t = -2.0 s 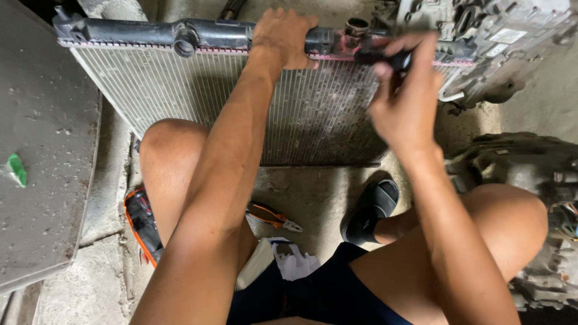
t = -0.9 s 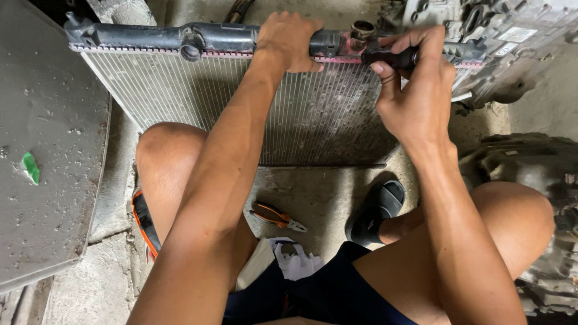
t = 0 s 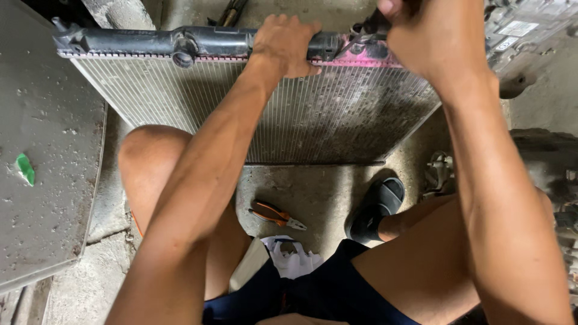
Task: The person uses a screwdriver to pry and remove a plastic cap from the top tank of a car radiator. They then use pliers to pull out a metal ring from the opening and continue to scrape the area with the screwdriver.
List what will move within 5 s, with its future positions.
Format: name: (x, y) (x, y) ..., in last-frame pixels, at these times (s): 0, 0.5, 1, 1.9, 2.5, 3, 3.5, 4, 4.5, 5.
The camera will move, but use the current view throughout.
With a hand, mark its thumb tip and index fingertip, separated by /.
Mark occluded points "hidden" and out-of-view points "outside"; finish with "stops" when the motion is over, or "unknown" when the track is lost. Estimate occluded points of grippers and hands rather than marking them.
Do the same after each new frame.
car radiator: (275, 97) (280, 108) (277, 121) (280, 122) (278, 122) (278, 123) (276, 119) (269, 120) stops
black and red handled screwdriver: (375, 22) (378, 20) (404, 87) (392, 109) (391, 112) (389, 104) (386, 64) (395, 107) (368, 98) (340, 65)
left hand: (316, 73)/(310, 37) (320, 105)/(316, 68) (326, 127)/(322, 81) (353, 119)/(324, 88) (355, 116)/(325, 83) (361, 114)/(330, 75) (359, 102)/(328, 85) (356, 115)/(328, 78) (338, 109)/(320, 72) (331, 96)/(310, 85)
right hand: (401, 4)/(395, 5) outside (461, 18)/(424, 46) (470, 86)/(414, 97) (457, 84)/(411, 114) (468, 82)/(408, 105) outside/(405, 44) (478, 83)/(417, 108) (436, 66)/(392, 94) outside/(356, 28)

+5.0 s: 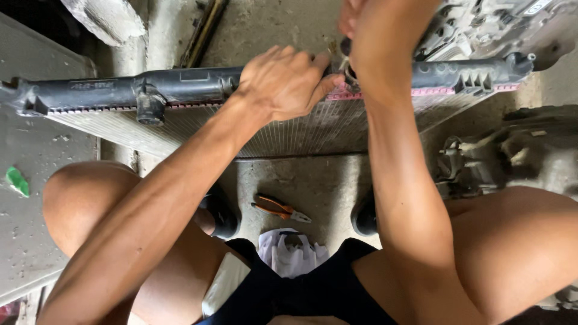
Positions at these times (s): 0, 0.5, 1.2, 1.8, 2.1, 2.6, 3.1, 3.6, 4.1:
car radiator: (275, 113) (281, 112) (279, 107) (284, 107) (284, 113) (279, 97) (286, 107) (285, 106) (278, 93)
black and red handled screwdriver: (349, 43) (350, 50) (351, 24) outside (326, 8) (251, 160) (334, 198) stops
orange and black pliers: (283, 209) (283, 209) (283, 209) (283, 209) (283, 209) (283, 209) (266, 200) (258, 199) (313, 205)
left hand: (339, 79)/(317, 68) (330, 89)/(312, 63) (327, 76)/(308, 52) (312, 67)/(299, 61) (300, 68)/(291, 59) (310, 73)/(296, 37) (300, 95)/(312, 55) (302, 97)/(316, 60) (304, 73)/(323, 36)
right hand: outside outside/(350, 45) outside/(360, 0) outside outside (241, 176)/(262, 178) (264, 201)/(268, 184) (266, 202)/(249, 187) (311, 197)/(305, 183)

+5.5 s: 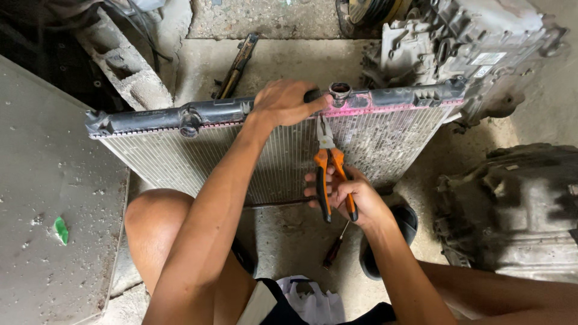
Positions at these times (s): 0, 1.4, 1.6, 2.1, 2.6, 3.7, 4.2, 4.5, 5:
car radiator: (280, 146) (281, 147) (281, 149) (282, 151) (280, 163) (279, 152) (277, 158) (276, 156) (275, 151)
black and red handled screwdriver: (337, 244) (337, 244) (337, 244) (337, 244) (337, 244) (337, 244) (344, 241) (329, 223) (398, 162)
orange and black pliers: (331, 167) (329, 160) (330, 160) (339, 164) (339, 179) (287, 248) (277, 257) stops
left hand: (330, 100)/(309, 106) (331, 100)/(317, 106) (331, 102)/(319, 106) (332, 111)/(314, 118) (335, 124)/(324, 128) (328, 100)/(320, 106) (326, 109)/(318, 115) (325, 107)/(316, 113) (330, 101)/(322, 105)
right hand: (341, 197)/(329, 173) (347, 184)/(329, 165) (350, 183)/(331, 163) (357, 168)/(326, 154) (364, 186)/(344, 181) (290, 271)/(287, 247) (323, 258)/(331, 261) (315, 235)/(323, 231) (409, 145)/(410, 154)

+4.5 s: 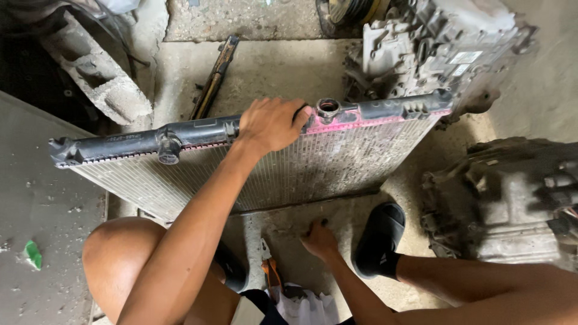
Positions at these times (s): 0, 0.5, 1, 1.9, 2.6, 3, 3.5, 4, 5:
black and red handled screwdriver: (318, 226) (383, 163) (400, 123) (390, 102) (384, 125) (397, 132) (376, 129) (364, 86) (380, 135)
left hand: (308, 109)/(300, 115) (313, 103)/(305, 107) (320, 110)/(313, 107) (352, 134)/(318, 114) (350, 129)/(316, 123) (352, 133)/(316, 127) (343, 132)/(312, 122) (339, 129)/(310, 114) (306, 148)/(312, 115)
right hand: (304, 236)/(312, 231) (393, 146)/(394, 153) (424, 100)/(422, 106) (447, 51)/(410, 85) (441, 99)/(407, 124) (472, 121)/(430, 130) (434, 107)/(395, 123) (397, 21)/(378, 57) (462, 115)/(409, 121)

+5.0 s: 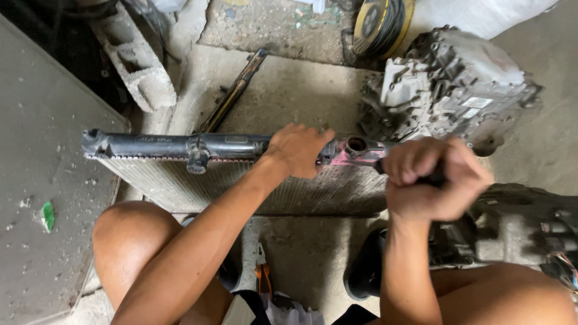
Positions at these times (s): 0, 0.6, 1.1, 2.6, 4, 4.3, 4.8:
car radiator: (280, 176) (275, 176) (281, 183) (296, 181) (281, 174) stops
black and red handled screwdriver: (393, 168) (360, 148) (360, 120) (356, 148) (358, 146) (363, 157) (362, 153)
left hand: (316, 168)/(326, 138) (311, 169)/(323, 138) (313, 176)/(319, 149) (338, 166)/(322, 134) (317, 164)/(318, 122) (314, 164)/(319, 127) (317, 163)/(320, 129)
right hand: (478, 162)/(425, 160) (401, 127)/(377, 153) (378, 67)/(361, 96) (381, 121)/(368, 144) (386, 128)/(364, 148) (406, 140)/(382, 159) (397, 134)/(373, 157)

